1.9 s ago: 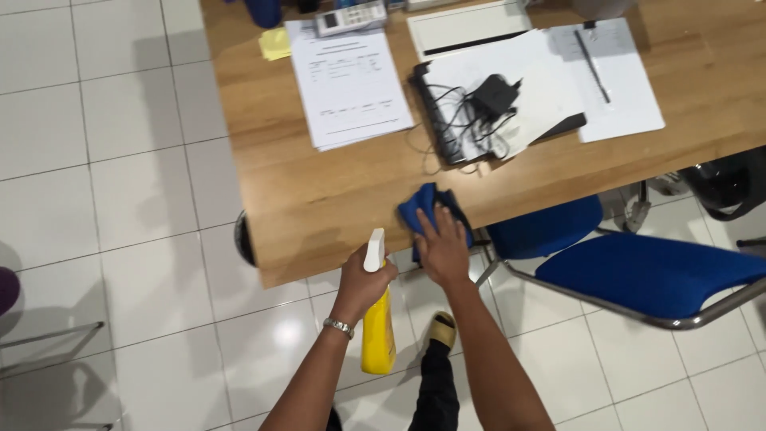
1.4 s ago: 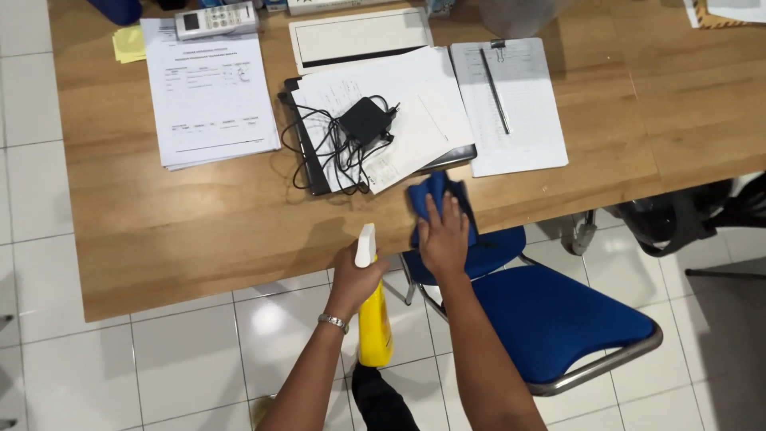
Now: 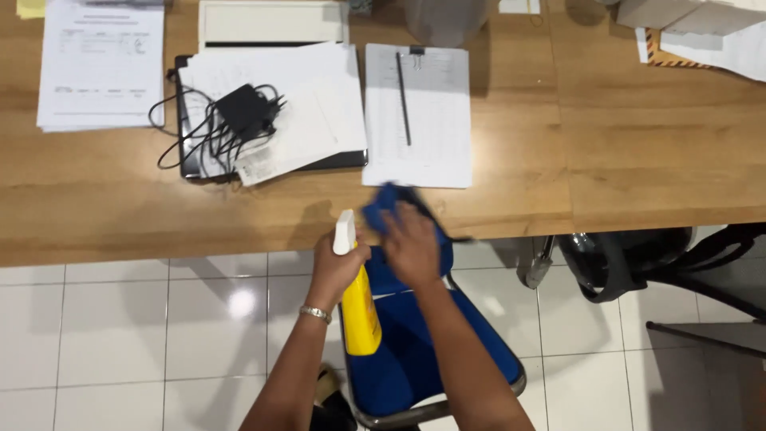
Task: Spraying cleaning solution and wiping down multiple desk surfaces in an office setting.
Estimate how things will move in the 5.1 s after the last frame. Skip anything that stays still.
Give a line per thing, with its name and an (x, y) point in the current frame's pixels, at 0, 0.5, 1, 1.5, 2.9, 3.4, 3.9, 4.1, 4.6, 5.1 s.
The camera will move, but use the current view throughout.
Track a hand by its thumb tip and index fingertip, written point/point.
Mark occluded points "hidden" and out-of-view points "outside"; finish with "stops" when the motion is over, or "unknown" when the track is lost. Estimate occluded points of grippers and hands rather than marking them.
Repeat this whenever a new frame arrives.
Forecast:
yellow spray bottle: (357, 295) (414, 297) (410, 300) (388, 301) (530, 192) (535, 140) (529, 146) (520, 144) (513, 183) (537, 209)
blue cleaning cloth: (405, 221) (506, 210) (475, 216) (490, 217) (568, 125) (539, 81) (518, 83) (521, 58) (497, 116) (507, 157)
left hand: (367, 252)/(363, 237) (430, 258)/(425, 238) (418, 263)/(408, 248) (402, 260)/(393, 245) (546, 151)/(528, 145) (546, 101)/(525, 100) (532, 106)/(513, 105) (521, 103)/(507, 99) (521, 144)/(501, 138) (553, 168)/(524, 161)
right hand: (386, 235)/(384, 213) (492, 211)/(500, 196) (454, 218)/(465, 202) (471, 225)/(481, 205) (547, 130)/(553, 110) (518, 91)/(521, 69) (495, 104)/(489, 87) (475, 83)/(479, 51) (486, 148)/(467, 125) (492, 189)/(484, 164)

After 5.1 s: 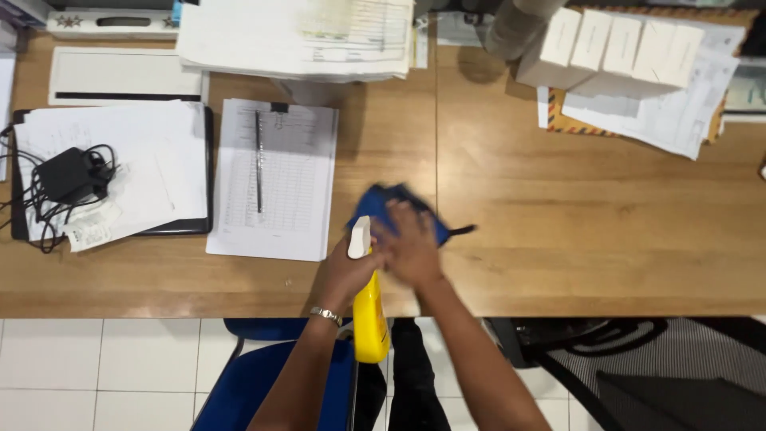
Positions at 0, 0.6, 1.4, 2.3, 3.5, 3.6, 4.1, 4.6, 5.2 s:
yellow spray bottle: (369, 302) (430, 254) (419, 272) (448, 340) (532, 307) (537, 305) (608, 298) (653, 302) (656, 308)
blue cleaning cloth: (397, 217) (456, 178) (437, 178) (470, 249) (532, 237) (569, 236) (665, 225) (588, 221) (668, 211)
left hand: (384, 260)/(374, 241) (450, 213)/(435, 201) (432, 228)/(416, 215) (472, 300)/(457, 280) (561, 269)/(548, 253) (568, 268)/(555, 250) (633, 262)/(612, 241) (666, 259)/(627, 241) (669, 268)/(635, 249)
right hand: (378, 250)/(372, 222) (438, 195)/(440, 168) (414, 198)/(412, 168) (442, 271)/(441, 243) (512, 263)/(510, 241) (541, 251)/(546, 221) (635, 220)/(653, 200) (580, 250)/(560, 235) (636, 214)/(648, 191)

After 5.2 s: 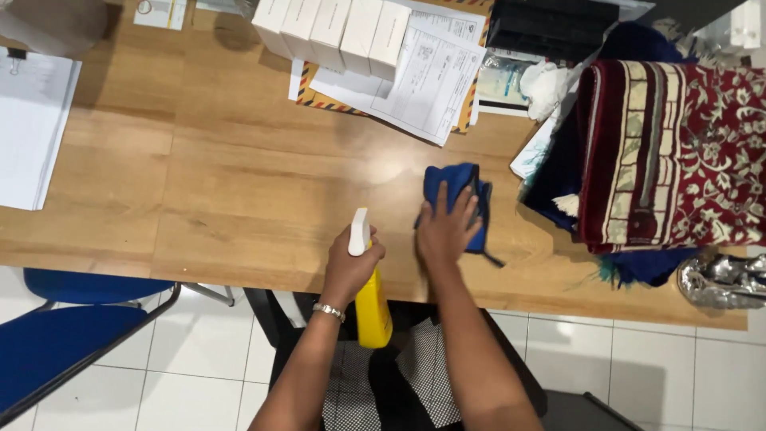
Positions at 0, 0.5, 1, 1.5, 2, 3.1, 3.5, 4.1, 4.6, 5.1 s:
yellow spray bottle: (370, 291) (281, 279) (213, 308) (161, 320) (80, 317) outside outside outside outside outside
blue cleaning cloth: (456, 206) (336, 199) (301, 243) (275, 233) (228, 232) outside outside outside outside (97, 231)
left hand: (380, 250)/(373, 232) (299, 235)/(302, 219) (229, 268)/(239, 244) (181, 286)/(189, 269) (93, 273)/(105, 255) outside outside outside outside outside
right hand: (425, 206)/(442, 184) (309, 223)/(313, 192) (267, 262)/(274, 230) (249, 258)/(257, 233) (200, 232)/(215, 209) outside outside outside outside (72, 240)/(93, 215)

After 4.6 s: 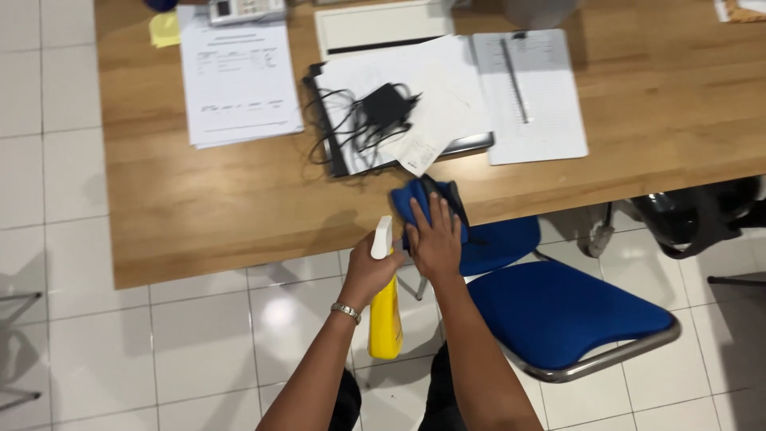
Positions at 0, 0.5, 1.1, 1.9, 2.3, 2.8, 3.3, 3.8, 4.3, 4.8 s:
yellow spray bottle: (384, 300) (553, 258) (638, 232) outside outside outside outside outside outside outside
blue cleaning cloth: (430, 210) (563, 181) (613, 162) (764, 105) outside outside outside (731, 118) (760, 124) (746, 145)
left hand: (399, 257)/(396, 241) (570, 219)/(555, 207) (659, 192)/(634, 183) outside outside outside outside outside outside/(761, 130) outside
right hand: (408, 226)/(412, 199) (543, 195)/(548, 171) (591, 174)/(593, 151) (743, 110)/(741, 94) outside outside (761, 109)/outside (722, 141)/(705, 127) (740, 140)/(748, 114) (745, 142)/(740, 135)

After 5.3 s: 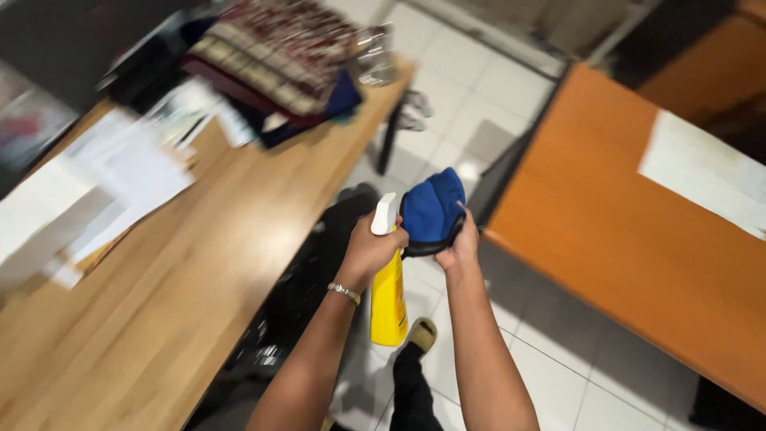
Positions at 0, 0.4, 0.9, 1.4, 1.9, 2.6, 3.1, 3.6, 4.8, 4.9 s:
yellow spray bottle: (387, 284) (533, 260) (544, 264) (562, 262) (606, 227) (582, 177) (593, 163) (575, 131) (596, 63) (598, 60)
blue cleaning cloth: (432, 212) (596, 236) (608, 272) (620, 290) (642, 287) (597, 266) (581, 241) (567, 221) (595, 156) (594, 155)
left hand: (407, 242)/(401, 221) (567, 235)/(561, 226) (580, 252)/(568, 245) (604, 266)/(596, 263) (648, 240)/(637, 241) (615, 199)/(615, 204) (620, 184)/(618, 196) (595, 152)/(594, 164) (615, 80)/(613, 90) (614, 77)/(612, 87)
right hand: (453, 196)/(436, 194) (629, 225)/(619, 235) (601, 257)/(604, 255) (617, 275)/(626, 278) (643, 268)/(650, 277) (591, 242)/(607, 260) (584, 223)/(595, 241) (576, 204)/(581, 225) (600, 141)/(608, 157) (597, 145)/(607, 157)

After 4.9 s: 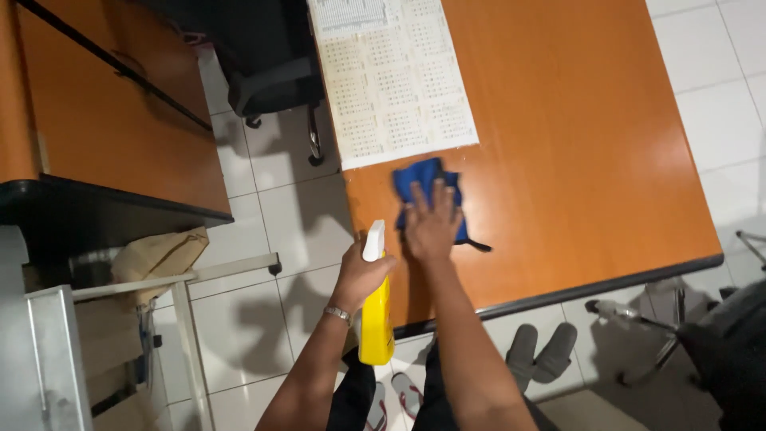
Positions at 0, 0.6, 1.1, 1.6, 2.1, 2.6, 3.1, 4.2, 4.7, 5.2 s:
yellow spray bottle: (376, 304) (352, 310) (395, 322) (374, 326) (432, 336) (534, 307) (552, 252) (424, 170) (416, 105) (413, 35)
blue cleaning cloth: (430, 200) (415, 212) (435, 259) (402, 240) (476, 259) (596, 235) (568, 179) (496, 186) (498, 123) (503, 77)
left hand: (391, 264)/(388, 253) (373, 273)/(372, 255) (421, 289)/(421, 267) (392, 290)/(391, 269) (464, 306)/(463, 288) (565, 275)/(554, 257) (576, 221)/(564, 207) (469, 144)/(468, 139) (453, 80)/(457, 79) (445, 9)/(448, 13)
right hand: (410, 206)/(414, 185) (392, 217)/(424, 192) (406, 280)/(410, 253) (372, 263)/(374, 233) (439, 271)/(452, 246) (565, 231)/(580, 213) (539, 199)/(546, 166) (472, 168)/(498, 164) (478, 103)/(501, 101) (485, 58)/(507, 55)

